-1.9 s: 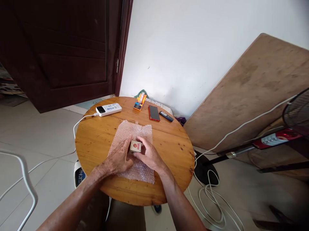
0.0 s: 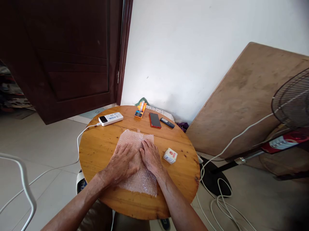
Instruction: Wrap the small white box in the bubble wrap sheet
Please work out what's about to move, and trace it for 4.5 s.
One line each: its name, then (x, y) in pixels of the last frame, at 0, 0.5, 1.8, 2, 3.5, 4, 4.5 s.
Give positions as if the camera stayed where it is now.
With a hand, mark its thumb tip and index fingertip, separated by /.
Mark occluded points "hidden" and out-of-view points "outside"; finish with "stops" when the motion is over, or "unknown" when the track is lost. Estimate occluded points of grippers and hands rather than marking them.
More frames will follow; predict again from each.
small white box with red logo: (170, 156) (170, 156) (140, 153) (138, 154) (138, 155) stops
pinkish bubble wrap sheet: (137, 162) (136, 161) (135, 160) (134, 161) (135, 162) (133, 162) (136, 152)
left hand: (137, 167)/(137, 151) (139, 175)/(138, 156) (124, 158)/(129, 154) (124, 158)/(129, 154) (118, 186)/(128, 176) (121, 182)/(127, 183) (126, 164)/(129, 167)
right hand: (141, 148)/(140, 141) (159, 152)/(159, 141) (142, 160)/(140, 146) (140, 161)/(138, 147) (139, 162)/(137, 148) (137, 163)/(136, 149) (148, 151)/(143, 148)

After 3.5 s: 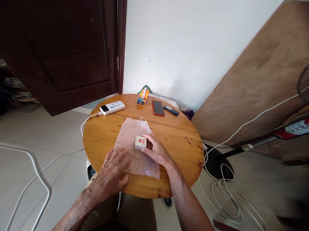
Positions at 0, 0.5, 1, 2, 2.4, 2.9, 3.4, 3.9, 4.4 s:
pinkish bubble wrap sheet: (137, 149) (136, 149) (138, 139) (139, 135) (139, 134) (138, 132) (135, 134) (135, 134) (142, 131)
left hand: (121, 171)/(131, 162) (124, 167)/(130, 168) (128, 151)/(131, 154) (137, 138)/(139, 133) (136, 138)/(139, 133) (136, 137)/(137, 133) (118, 141)/(113, 140) (119, 142)/(115, 147) (140, 139)/(137, 143)
right hand: (141, 149)/(139, 136) (140, 150)/(138, 137) (150, 138)/(145, 136) (146, 140)/(148, 143) (150, 139)/(149, 138) (139, 144)/(138, 143) (139, 144)/(137, 140) (141, 146)/(133, 141) (142, 144)/(137, 141)

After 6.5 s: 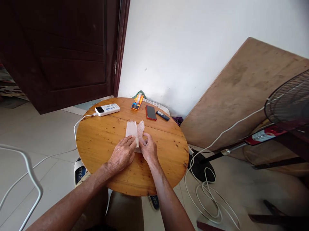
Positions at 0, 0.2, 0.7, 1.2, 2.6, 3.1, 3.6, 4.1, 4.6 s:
left hand: (130, 150)/(138, 144) (130, 150)/(137, 145) (130, 149)/(137, 145) (130, 149)/(138, 144) (133, 142)/(132, 142) (132, 143)/(132, 145) (132, 143)/(135, 140) (133, 144)/(137, 139) (133, 144)/(137, 136)
right hand: (140, 141)/(142, 134) (141, 142)/(143, 136) (139, 141)/(141, 136) (140, 139)/(140, 135) (138, 148)/(135, 132) (142, 137)/(140, 136) (139, 137)/(133, 138) (142, 132)/(141, 130) (135, 130)/(138, 133)

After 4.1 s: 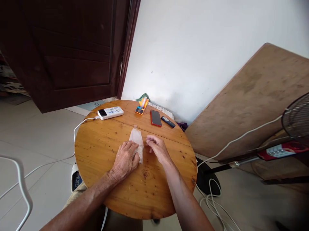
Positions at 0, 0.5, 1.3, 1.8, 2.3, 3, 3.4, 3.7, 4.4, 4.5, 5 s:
pinkish bubble wrap sheet: (137, 142) (138, 140) (138, 140) (138, 145) (138, 150) (135, 158) (138, 156) (138, 157) (138, 159) (138, 159) (136, 162)
left hand: (135, 153)/(140, 148) (135, 153)/(140, 145) (134, 153)/(142, 147) (133, 153)/(134, 146) (134, 152)/(135, 142) (130, 160)/(138, 153) (135, 155)/(135, 154) (136, 154)/(133, 157) (140, 161)/(141, 152) (141, 160)/(141, 153) (141, 158)/(139, 155)
right hand: (146, 140)/(145, 137) (138, 138)/(141, 141) (140, 137)/(141, 135) (138, 144)/(141, 142) (140, 152)/(140, 152) (139, 163)/(136, 156) (141, 158)/(140, 156) (142, 156)/(140, 159) (136, 163)/(138, 152) (136, 162)/(138, 152) (138, 162)/(138, 157)

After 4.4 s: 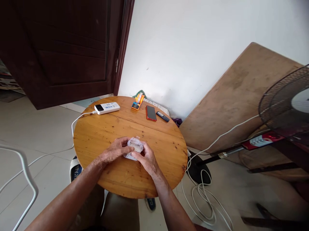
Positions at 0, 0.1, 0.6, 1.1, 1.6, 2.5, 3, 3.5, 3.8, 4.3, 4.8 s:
small white box with red logo: hidden hidden hidden hidden (136, 155) (134, 152) (132, 151) stops
pinkish bubble wrap sheet: (134, 148) (134, 148) (132, 152) (133, 153) (134, 154) (132, 154) stops
left hand: (136, 149)/(137, 143) (136, 148)/(137, 143) (136, 147)/(135, 146) (137, 150)/(138, 147) (137, 150)/(138, 148) (135, 145)/(134, 149) (134, 144)/(134, 149) (132, 143)/(134, 145) stops
right hand: (132, 153)/(135, 143) (133, 152)/(134, 143) (134, 151)/(134, 147) (135, 151)/(135, 147) (138, 144)/(136, 145) (138, 147)/(135, 148) (138, 150)/(132, 146) (136, 153)/(131, 150) (136, 153)/(131, 150) (140, 152)/(139, 145) (134, 155)/(132, 149)

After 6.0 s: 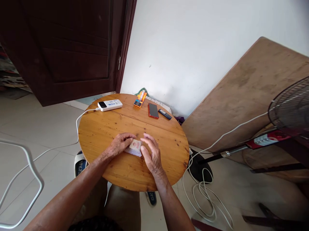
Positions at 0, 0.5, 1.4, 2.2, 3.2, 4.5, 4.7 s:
pinkish bubble wrap sheet: (134, 148) (134, 147) (135, 145) (134, 145) (135, 146) (140, 140) (140, 142)
left hand: (133, 139)/(136, 139) (129, 137)/(131, 136) (127, 136)/(129, 133) (131, 137)/(131, 131) (131, 139)/(133, 133) (141, 152)/(138, 128) (140, 147)/(138, 127)
right hand: (143, 146)/(140, 140) (141, 149)/(144, 134) (138, 152)/(143, 133) (139, 150)/(142, 134) (140, 141)/(136, 142) (150, 117)/(148, 117) (150, 114)/(148, 114)

